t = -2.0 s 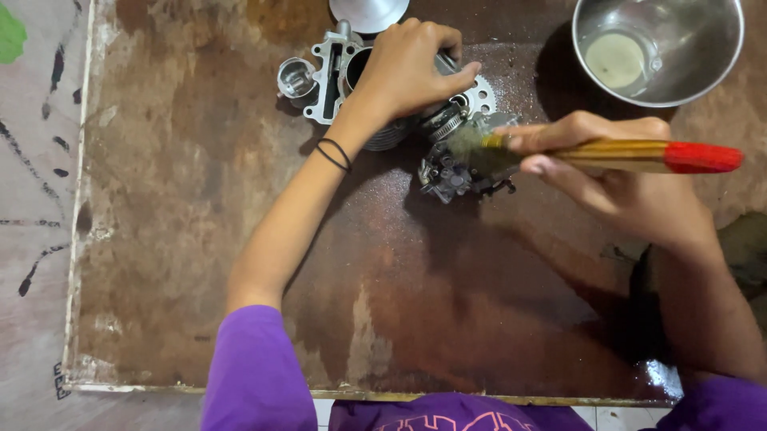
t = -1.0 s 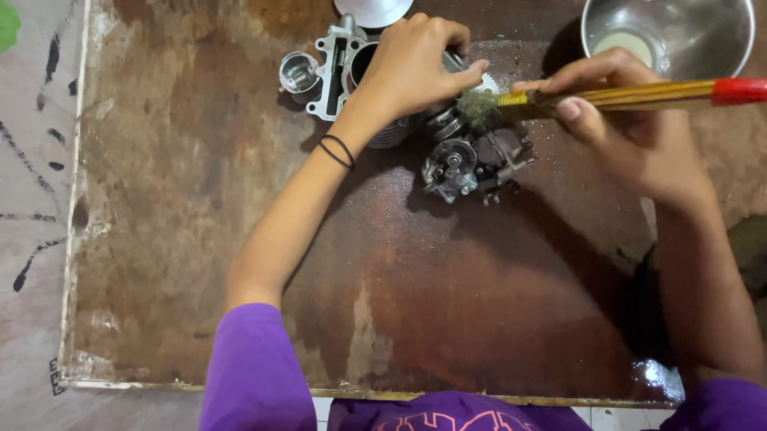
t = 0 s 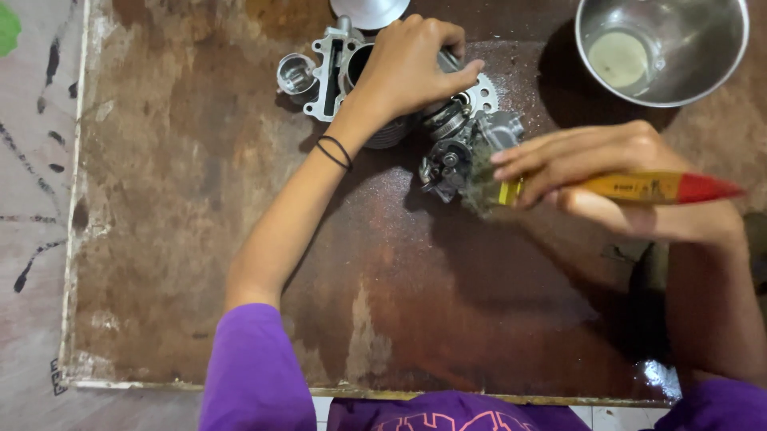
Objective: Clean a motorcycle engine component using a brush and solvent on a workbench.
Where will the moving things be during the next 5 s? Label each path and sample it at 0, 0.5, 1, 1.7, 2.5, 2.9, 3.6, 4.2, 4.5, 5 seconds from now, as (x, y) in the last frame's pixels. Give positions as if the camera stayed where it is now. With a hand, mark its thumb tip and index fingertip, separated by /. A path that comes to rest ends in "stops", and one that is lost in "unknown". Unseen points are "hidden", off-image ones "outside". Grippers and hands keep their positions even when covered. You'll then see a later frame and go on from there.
yellow paintbrush with red tip: (599, 188) (616, 171) (616, 164) (589, 199) (472, 274) (471, 272) (473, 272) (515, 249) (534, 235) (505, 266)
right hand: (555, 204)/(532, 196) (565, 195)/(544, 190) (563, 192)/(542, 179) (539, 210)/(523, 195) (451, 276)/(452, 247) (451, 267)/(452, 242) (459, 265)/(454, 243) (486, 247)/(481, 224) (499, 239)/(492, 215) (476, 272)/(476, 250)

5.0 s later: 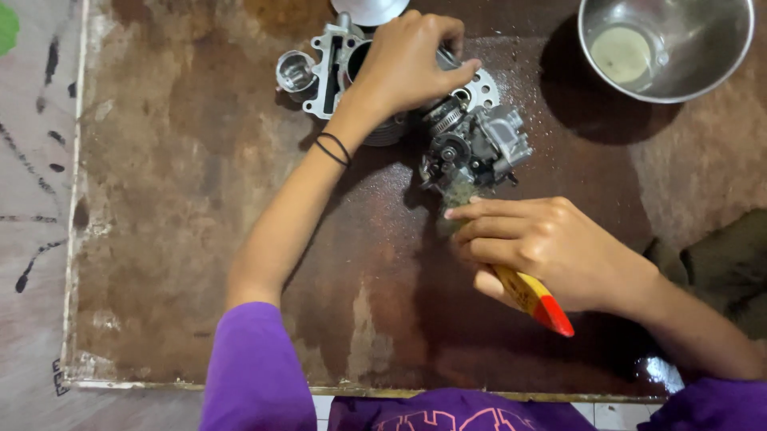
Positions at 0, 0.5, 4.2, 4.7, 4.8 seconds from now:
yellow paintbrush with red tip: (503, 263) (506, 256) (695, 14) (583, 219) (566, 211)
right hand: (473, 270)/(474, 248) (473, 263)/(474, 241) (715, 5)/(663, 22) (531, 202)/(524, 185) (514, 208)/(509, 191)

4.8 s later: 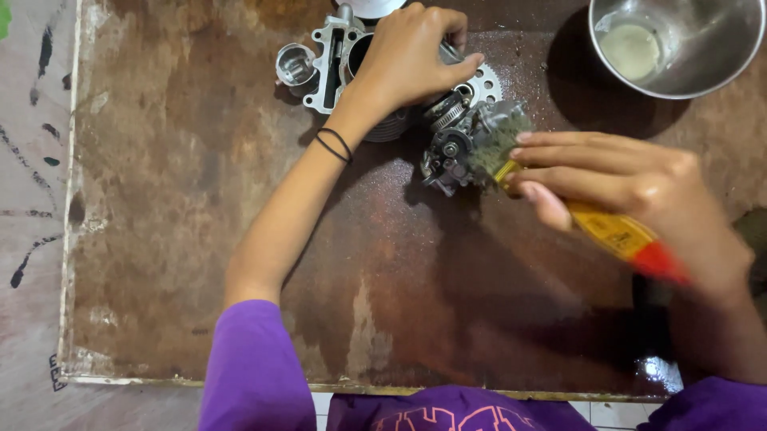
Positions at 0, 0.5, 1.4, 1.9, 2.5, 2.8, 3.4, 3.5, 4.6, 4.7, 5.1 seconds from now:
yellow paintbrush with red tip: (575, 208) (481, 266) (465, 265) (471, 268) (490, 259) (495, 257) (468, 272) (479, 271) (501, 270) (558, 270) (656, 133)
right hand: (523, 205)/(517, 188) (458, 249)/(455, 227) (440, 255)/(442, 232) (440, 254)/(441, 237) (456, 255)/(458, 238) (462, 257)/(463, 239) (446, 264)/(449, 243) (449, 261)/(453, 242) (476, 267)/(474, 246) (518, 256)/(505, 233) (599, 119)/(583, 134)

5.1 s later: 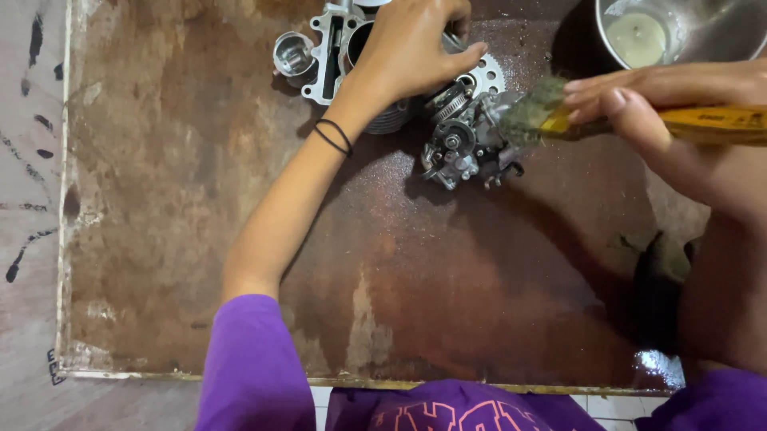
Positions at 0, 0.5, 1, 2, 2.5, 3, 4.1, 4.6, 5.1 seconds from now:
yellow paintbrush with red tip: (653, 122) (664, 64) (670, 98) (575, 147) (572, 177) (579, 230) (569, 218) (605, 191) (611, 187)
metal carburetor with intake pipe: (472, 125) (473, 124) (471, 136) (468, 113) stops
left hand: (481, 52)/(453, 38) (478, 54)/(449, 42) (495, 69)/(472, 51) (507, 43)/(495, 35) (479, 47)/(465, 16) (479, 55)/(468, 29) (485, 57)/(473, 29) stops
right hand: (596, 108)/(579, 124) (642, 40)/(610, 80) (641, 66)/(614, 107) (512, 149)/(521, 105) (516, 168)/(502, 139) (534, 205)/(510, 177) (516, 190)/(514, 162) (532, 157)/(526, 133) (540, 162)/(532, 139)

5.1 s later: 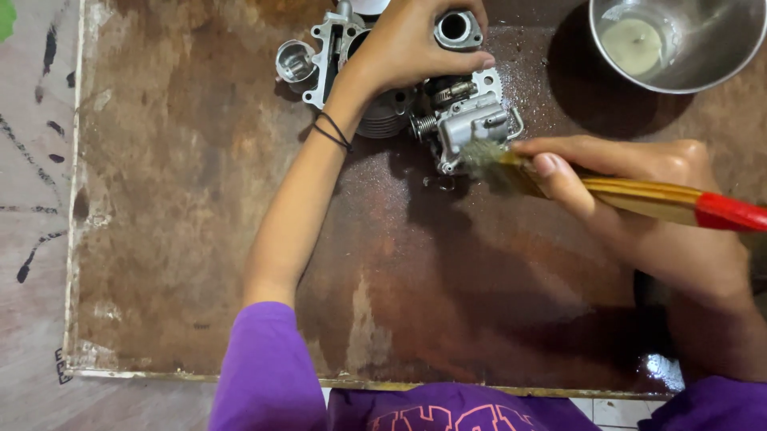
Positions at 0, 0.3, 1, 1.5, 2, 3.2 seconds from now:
yellow paintbrush with red tip: (611, 192) (598, 194) (600, 181) (576, 182) (574, 201) (665, 141)
right hand: (540, 166)/(532, 143) (536, 165)/(528, 147) (535, 160)/(533, 144) (521, 165)/(518, 146) (514, 185)/(508, 165) (584, 117)/(571, 106)

